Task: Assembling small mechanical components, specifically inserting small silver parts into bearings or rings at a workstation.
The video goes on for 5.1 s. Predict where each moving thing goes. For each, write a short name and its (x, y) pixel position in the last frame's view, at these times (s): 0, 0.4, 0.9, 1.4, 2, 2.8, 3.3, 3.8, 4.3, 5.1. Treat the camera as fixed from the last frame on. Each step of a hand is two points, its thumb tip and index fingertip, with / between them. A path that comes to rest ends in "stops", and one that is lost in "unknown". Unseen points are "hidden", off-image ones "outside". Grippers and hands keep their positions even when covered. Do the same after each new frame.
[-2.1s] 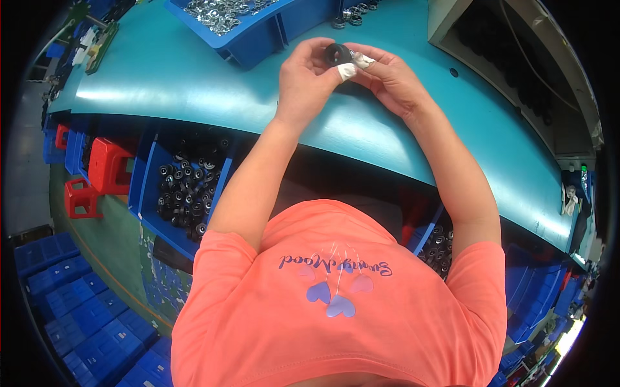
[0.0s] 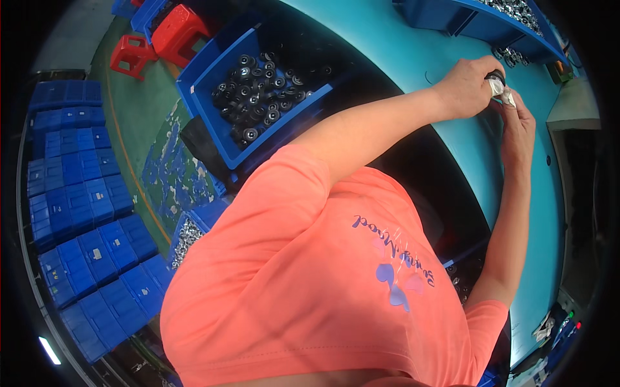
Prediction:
black rubber ring: (495, 79) (496, 82) (491, 76) (494, 83) (359, 63) (317, 101) (338, 102) (352, 102) (365, 112) (452, 121)
small silver wheel hub: (495, 83) (494, 82) (493, 80) (429, 66) (359, 62) (346, 87) (338, 102) (353, 102) (365, 112) (453, 122)
left hand: (494, 84)/(499, 79) (499, 88)/(501, 82) (498, 81)/(503, 74) (496, 82)/(503, 76) (374, 84)/(370, 48) (319, 102)/(329, 90) (344, 115)/(349, 89) (355, 122)/(360, 89) (373, 136)/(382, 99) (447, 137)/(470, 112)
right hand: (506, 93)/(495, 84) (502, 95)/(494, 86) (501, 94)/(491, 88) (506, 93)/(499, 79) (500, 92)/(497, 79) (490, 89)/(489, 80) (487, 89)/(486, 79) (488, 88)/(487, 78) (487, 88)/(485, 79) (455, 127)/(448, 108)

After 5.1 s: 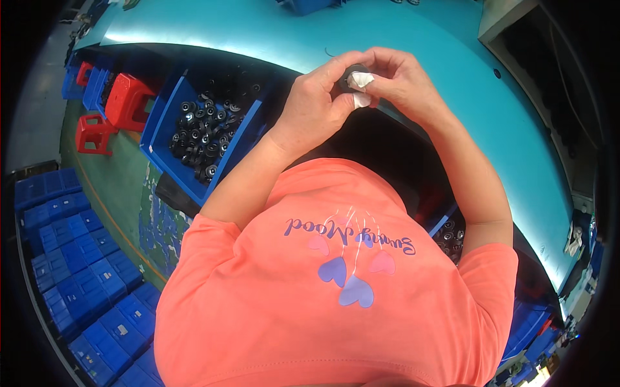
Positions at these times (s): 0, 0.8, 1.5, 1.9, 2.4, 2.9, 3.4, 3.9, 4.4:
black rubber ring: hidden hidden hidden hidden hidden hidden hidden (507, 59) (446, 43)
left hand: (356, 95)/(366, 61) (199, 113)/(182, 95) (235, 91)/(231, 73) (307, 88)/(314, 69) (338, 98)/(349, 84) (347, 111)/(358, 98) (375, 110)/(394, 103) (427, 76)/(439, 65) (445, 67)/(451, 33)
right hand: (359, 82)/(349, 69) (364, 45)/(361, 52) (359, 36)/(358, 47) (385, 28)/(382, 33) (511, 47)/(512, 40) (504, 39)/(510, 30) (502, 38)/(509, 26) (502, 64)/(504, 49) (452, 57)/(446, 35)

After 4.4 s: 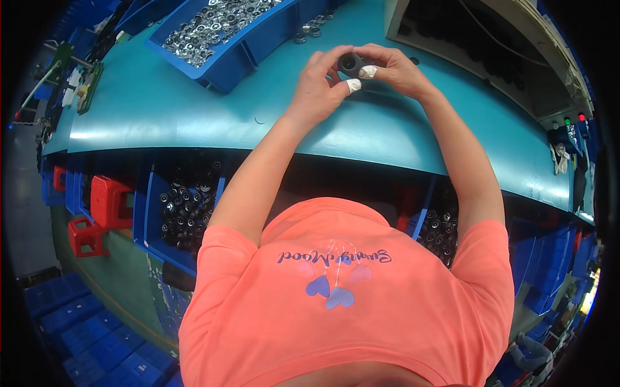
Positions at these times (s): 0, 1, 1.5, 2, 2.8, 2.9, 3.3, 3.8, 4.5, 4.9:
black rubber ring: (350, 64) (314, 52) (312, 53) (309, 56) (315, 60) (315, 60) (319, 61) stops
small silver wheel hub: hidden hidden (330, 19) (341, 29) (352, 54) (349, 55) (342, 59) (338, 66) (328, 65) (323, 66)
left hand: (356, 87)/(349, 52) (298, 51)/(324, 46) (293, 51)/(323, 42) (292, 55)/(318, 43) (298, 56)/(321, 48) (298, 56)/(321, 48) (304, 57)/(323, 49) (320, 65)/(329, 52) (328, 65)/(332, 55) (327, 66)/(331, 58)
right hand: (360, 73)/(348, 54) (361, 37)/(352, 26) (331, 25)/(328, 12) (341, 35)/(340, 24) (350, 65)/(347, 47) (349, 67)/(345, 47) (343, 72)/(339, 52) (345, 74)/(339, 58) (339, 72)/(335, 55) (339, 77)/(330, 66)

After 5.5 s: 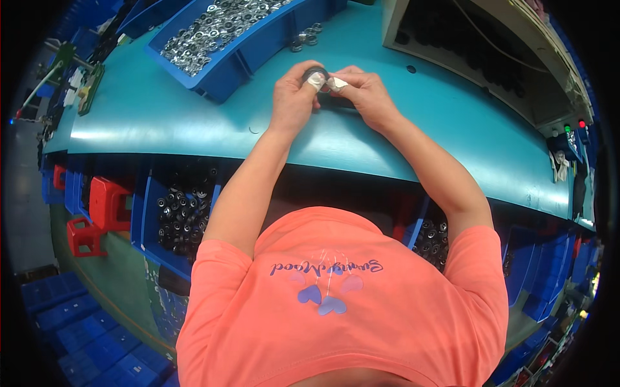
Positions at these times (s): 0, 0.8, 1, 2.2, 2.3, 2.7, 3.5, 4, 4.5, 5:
black rubber ring: hidden hidden hidden hidden hidden hidden (409, 37) (343, 61) (303, 62) (301, 63)
left hand: (322, 76)/(326, 71) (320, 77)/(323, 66) (320, 74)/(324, 65) (337, 91)/(332, 66) (337, 91)/(331, 66) (335, 88)/(326, 64) (157, 212)/(138, 203) (311, 74)/(323, 63) (284, 59)/(302, 48) (282, 58)/(302, 48)
right hand: (332, 85)/(324, 79) (335, 86)/(326, 78) (334, 83)/(325, 75) (338, 79)/(329, 73) (337, 78)/(328, 73) (341, 77)/(327, 68) (403, 45)/(413, 37) (350, 77)/(346, 49) (318, 41)/(316, 24) (313, 45)/(314, 33)

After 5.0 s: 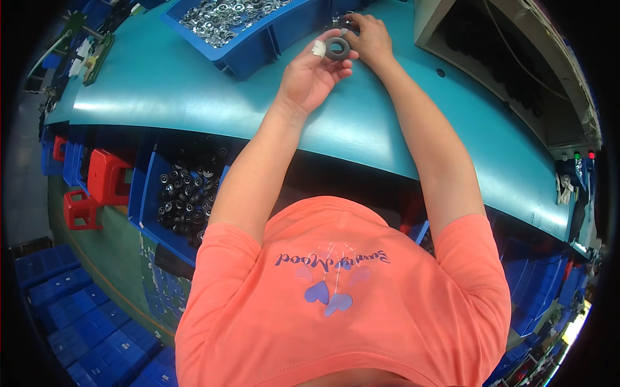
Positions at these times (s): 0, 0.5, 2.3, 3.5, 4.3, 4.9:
black rubber ring: (336, 49) (339, 51) (345, 60) (346, 61) (339, 59) (340, 62)
small silver wheel hub: (349, 25) (370, 41) (355, 58) (350, 64) (341, 62) (347, 63)
left hand: (318, 42)/(339, 34) (321, 44)/(340, 36) (341, 59)/(353, 50) (352, 64)/(356, 56) (346, 60)/(351, 50) (343, 64)/(344, 47)
right hand: (344, 33)/(347, 21) (369, 49)/(370, 35) (361, 66)/(361, 49) (357, 65)/(350, 59) (354, 68)/(347, 57) (357, 70)/(347, 55)

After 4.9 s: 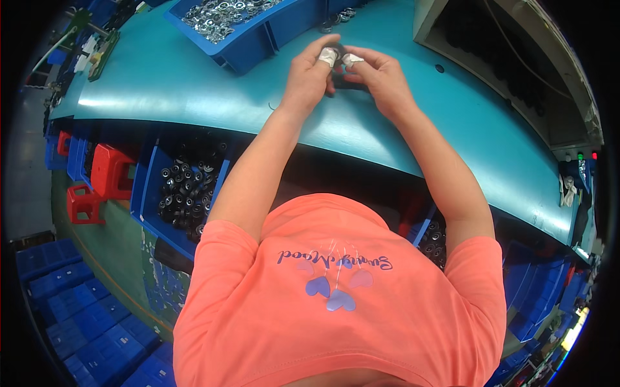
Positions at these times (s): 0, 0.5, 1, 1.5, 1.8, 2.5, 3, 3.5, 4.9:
black rubber ring: (335, 56) (346, 58) (347, 59) (347, 59) (341, 54) (315, 67) (169, 183) hidden hidden
small silver wheel hub: (342, 57) (348, 57) (349, 59) (349, 59) (342, 53) (316, 63) (168, 182) hidden hidden
black rubber ring: hidden hidden hidden hidden hidden hidden hidden (477, 47) (318, 61)
left hand: (338, 58)/(340, 41) (350, 71)/(346, 43) (349, 72)/(347, 44) (350, 73)/(350, 46) (351, 68)/(344, 43) (318, 76)/(312, 58) (158, 187)/(182, 173) (159, 183)/(157, 181) (302, 51)/(325, 44)
right hand: (352, 64)/(343, 49) (354, 60)/(349, 54) (351, 64)/(347, 52) (352, 62)/(346, 55) (358, 57)/(347, 51) (376, 59)/(365, 54) (457, 43)/(464, 34) (464, 54)/(476, 35) (346, 26)/(350, 17)

